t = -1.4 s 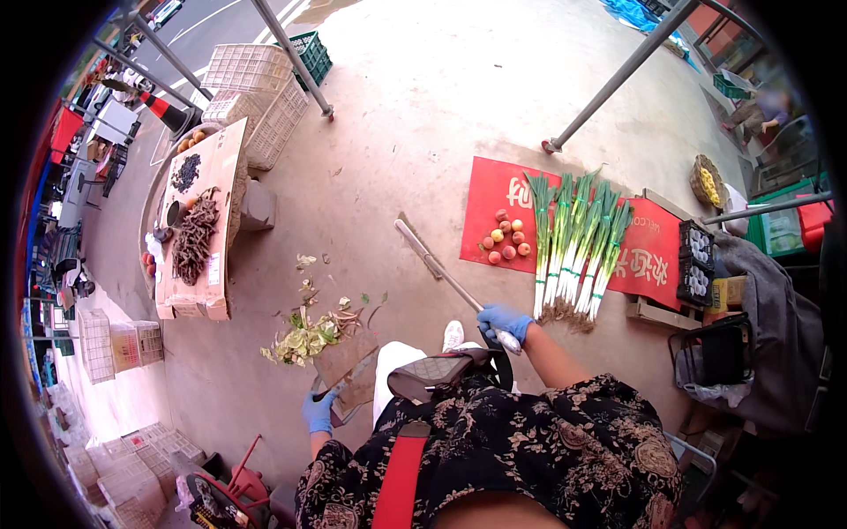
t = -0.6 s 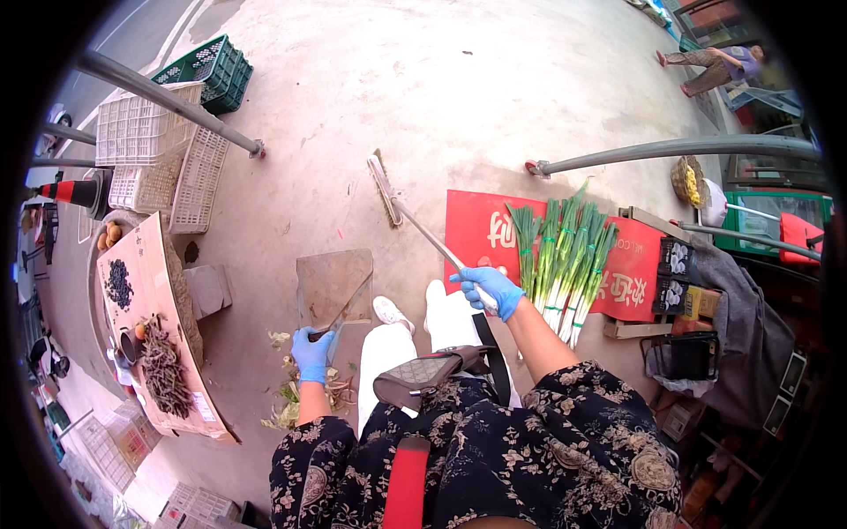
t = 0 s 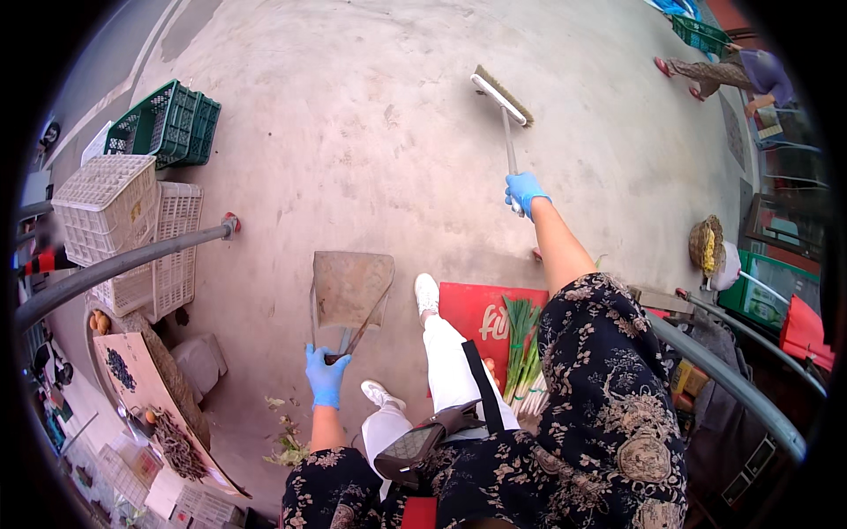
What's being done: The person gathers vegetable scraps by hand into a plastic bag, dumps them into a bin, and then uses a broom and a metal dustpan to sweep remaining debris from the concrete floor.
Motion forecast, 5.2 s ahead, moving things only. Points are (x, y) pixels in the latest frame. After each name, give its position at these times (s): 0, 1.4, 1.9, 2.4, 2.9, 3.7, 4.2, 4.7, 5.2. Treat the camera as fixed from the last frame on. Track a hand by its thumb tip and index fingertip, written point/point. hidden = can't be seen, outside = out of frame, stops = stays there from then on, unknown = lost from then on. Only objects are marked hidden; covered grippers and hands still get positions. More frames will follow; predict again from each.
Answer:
broom with metal handle and white head: (506, 122) (265, 323) (230, 270) (262, 348) (290, 417) (309, 455) (292, 439) (297, 496) (297, 510)
long-handled metal dustpan: (351, 292) (277, 383) (284, 412) (304, 427) (322, 458) (328, 482) (333, 502) (338, 518) outside
left hand: (347, 361)/(328, 355) (307, 418)/(297, 419) (312, 442)/(302, 444) (333, 454)/(325, 457) (351, 483)/(342, 485) (352, 503)/(344, 503) (362, 518)/(355, 519) outside outside
right hand: (505, 182)/(504, 188) (345, 361)/(357, 356) (290, 314)/(299, 315) (326, 382)/(335, 379) (360, 433)/(369, 432) (360, 482)/(366, 482) (349, 458)/(354, 458) (336, 511)/(340, 513) (348, 524)/(351, 525)

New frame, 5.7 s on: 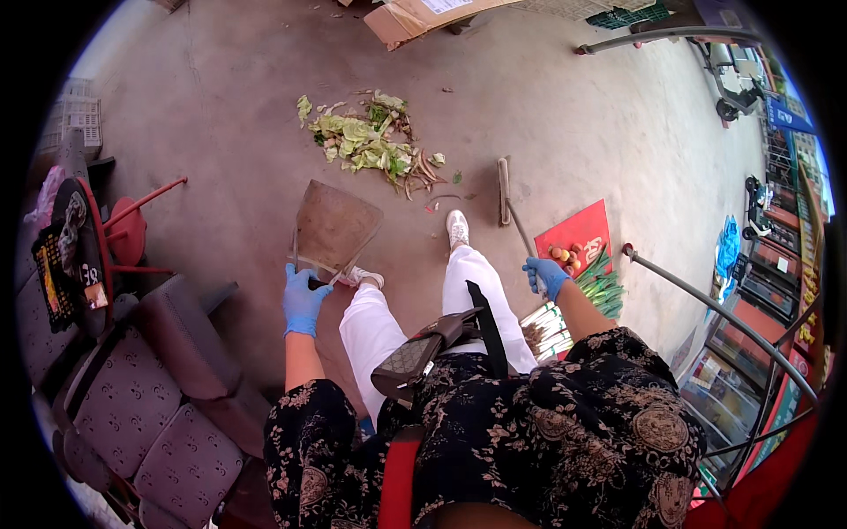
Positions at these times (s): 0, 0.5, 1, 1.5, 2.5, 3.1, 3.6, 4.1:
broom with metal handle and white head: (510, 206) (387, 182) (349, 108) (420, 90) (370, 119) (322, 143) (281, 137) (334, 178)
long-handled metal dustpan: (333, 229) (271, 222) (257, 157) (272, 127) (258, 112) (268, 114) (255, 121) (240, 154)
pile of leafy vegetable scraps: (367, 140) (367, 140) (332, 114) (317, 94) (317, 94) (293, 112) (250, 120) (256, 165)
left hand: (327, 291)/(313, 283) (268, 281)/(257, 269) (247, 203)/(239, 192) (248, 159)/(245, 145) (240, 148)/(244, 122) (252, 147)/(248, 116) (232, 157)/(230, 126) (218, 191)/(210, 162)
right hand: (524, 259)/(525, 268) (352, 214)/(352, 217) (369, 187)/(379, 192) (416, 181)/(421, 187) (354, 247)/(362, 257) (288, 261)/(302, 262) (313, 268)/(322, 266) (337, 291)/(344, 298)

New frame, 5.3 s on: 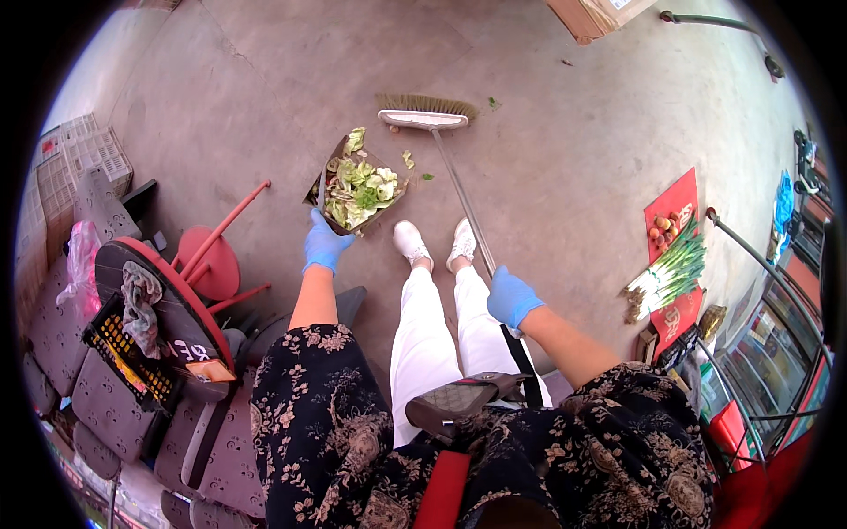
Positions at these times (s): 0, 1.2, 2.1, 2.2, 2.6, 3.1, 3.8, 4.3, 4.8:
broom with metal handle and white head: (439, 143) (484, 201) (537, 212) (567, 188) (637, 132) (613, 91) outside outside outside
long-handled metal dustpan: (351, 186) (379, 243) (427, 222) (447, 204) (511, 137) (470, 78) (296, 69) stops
pile of leafy vegetable scraps: (357, 188) (382, 238) (411, 205) (428, 193) (484, 139) (451, 93) (317, 84) stops
left hand: (350, 239)/(315, 213) (388, 291)/(349, 270) (418, 260)/(371, 234) (429, 255)/(381, 228) (489, 181)/(437, 154) (461, 128)/(400, 105) (321, 106)/(278, 93) (315, 95)/(276, 84) (314, 97)/(274, 84)
right hand: (499, 291)/(505, 286) (532, 329)/(536, 320) (596, 344)/(597, 342) (606, 324)/(606, 324) (642, 237)/(642, 242) (602, 120)/(605, 124) (436, 39)/(439, 46) outside/(416, 3) (479, 39)/(499, 51)

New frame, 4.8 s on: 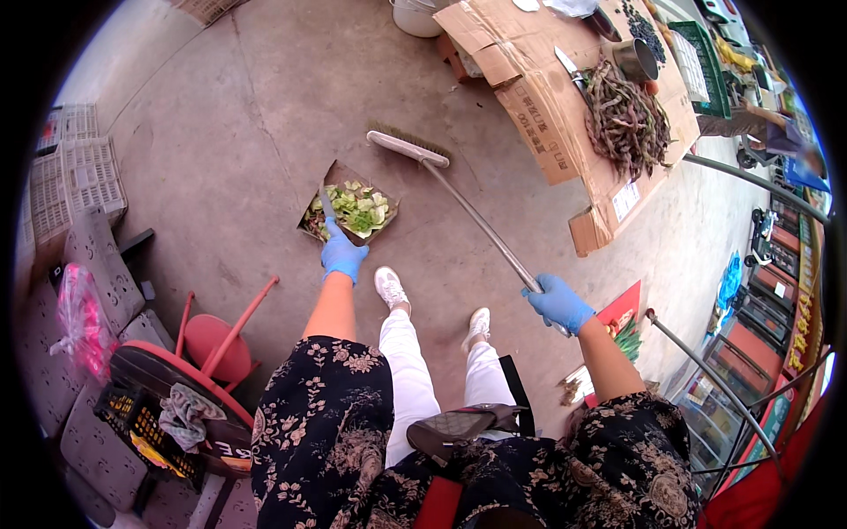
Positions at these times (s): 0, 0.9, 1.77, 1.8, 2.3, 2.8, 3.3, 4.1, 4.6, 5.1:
broom with metal handle and white head: (435, 173) (417, 206) (412, 278) (412, 288) (536, 295) (529, 316) (468, 347) (663, 243) (686, 211) (653, 197)
long-handled metal dustpan: (347, 209) (355, 210) (351, 271) (351, 273) (406, 289) (417, 295) (401, 285) (600, 253) (624, 200) (613, 184)
pile of leafy vegetable scraps: (353, 209) (360, 209) (354, 271) (354, 275) (407, 291) (420, 293) (405, 283) (601, 253) (625, 199) (613, 186)
left hand: (365, 248)/(327, 217) (363, 248)/(326, 218) (356, 304)/(318, 283) (356, 305)/(318, 284) (390, 329)/(365, 294) (388, 335)/(355, 309) (381, 343)/(333, 327) (585, 269)/(578, 233) (618, 216)/(612, 182) (608, 209)/(600, 175)
right hand: (527, 292)/(535, 299) (468, 322)/(474, 323) (498, 363)/(505, 357) (504, 368)/(511, 365) (549, 396)/(550, 399) (546, 405)/(547, 408) (497, 385)/(499, 389) (660, 277)/(659, 281) (685, 268)/(682, 274) (657, 267)/(652, 269)

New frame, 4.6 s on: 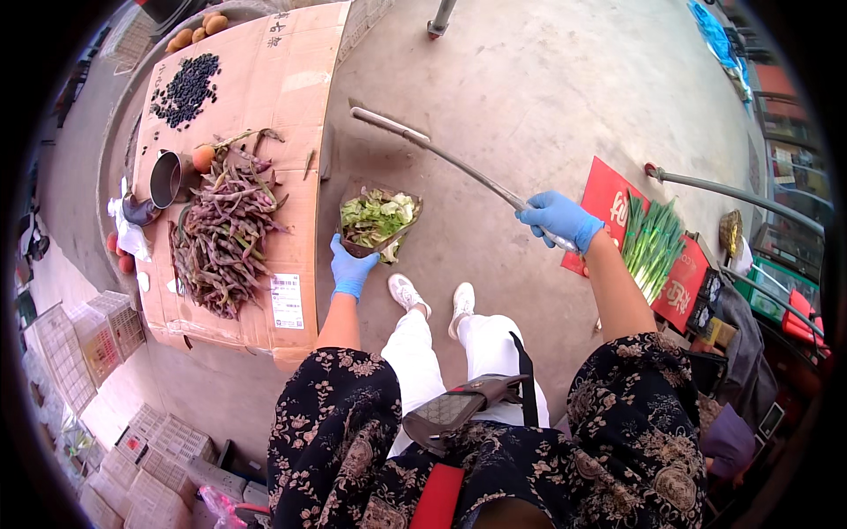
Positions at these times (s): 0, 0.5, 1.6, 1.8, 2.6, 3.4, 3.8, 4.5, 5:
broom with metal handle and white head: (426, 144) (415, 156) (418, 276) (403, 344) (280, 528) (172, 494) (134, 493) (104, 459) (85, 442)
long-handled metal dustpan: (377, 221) (375, 197) (397, 278) (394, 327) (299, 481) (198, 475) (164, 460) (125, 445) (103, 428)
pile of leafy vegetable scraps: (377, 218) (378, 199) (401, 283) (395, 332) (301, 481) (199, 479) (165, 464) (127, 448) (106, 429)
left hand: (377, 255)/(337, 235) (387, 236)/(344, 221) (415, 313)/(415, 320) (410, 355)/(415, 358) (319, 495)/(327, 492) (215, 489)/(217, 487) (175, 473)/(178, 470) (139, 465)/(139, 464) (113, 448)/(114, 447)
right hand: (523, 218)/(531, 228) (492, 246)/(501, 245) (564, 314)/(580, 307) (540, 356)/(555, 342) outside (153, 490)/(155, 481) (127, 494)/(132, 488) (102, 462)/(106, 457) (86, 443)/(87, 446)

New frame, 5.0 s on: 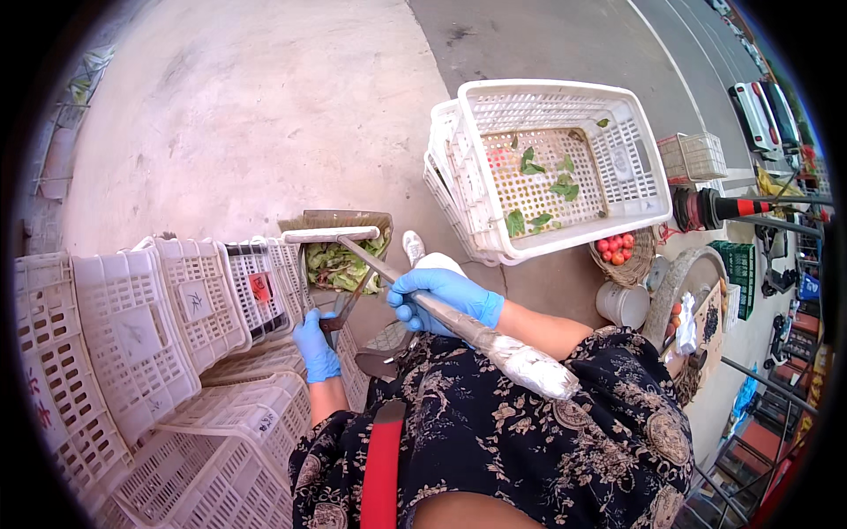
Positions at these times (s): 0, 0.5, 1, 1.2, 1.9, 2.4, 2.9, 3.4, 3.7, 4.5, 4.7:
broom with metal handle and white head: (377, 264) (237, 67) (161, 66) (144, 73) (67, 149) (52, 199) (73, 184) (74, 187) (73, 189) (60, 196) (66, 191)
long-handled metal dustpan: (343, 255) (248, 127) (170, 116) (152, 126) (80, 194) (57, 255) (79, 245) (78, 250) (72, 257) (56, 222) (68, 212)
pile of leafy vegetable scraps: (343, 264) (262, 152) (190, 133) (171, 139) (95, 206) (68, 268) (90, 241) stops
left hand: (312, 312)/(318, 314) (234, 169)/(240, 171) (165, 136)/(169, 147) (143, 144)/(149, 156) (76, 211)/(80, 212) (68, 237)/(68, 244) (102, 206)/(99, 215) (100, 208)/(102, 213) (94, 212)/(96, 213) (66, 203)/(68, 200) (74, 196)/(76, 193)
right hand: (397, 283)/(395, 296) (280, 54)/(275, 64) (200, 28)/(191, 43) (176, 36)/(168, 52) (79, 116)/(78, 125) (60, 161)/(61, 172) (82, 143)/(84, 153) (84, 142)/(86, 152) (83, 142)/(85, 153) (72, 140)/(74, 153) (73, 133)/(76, 143)

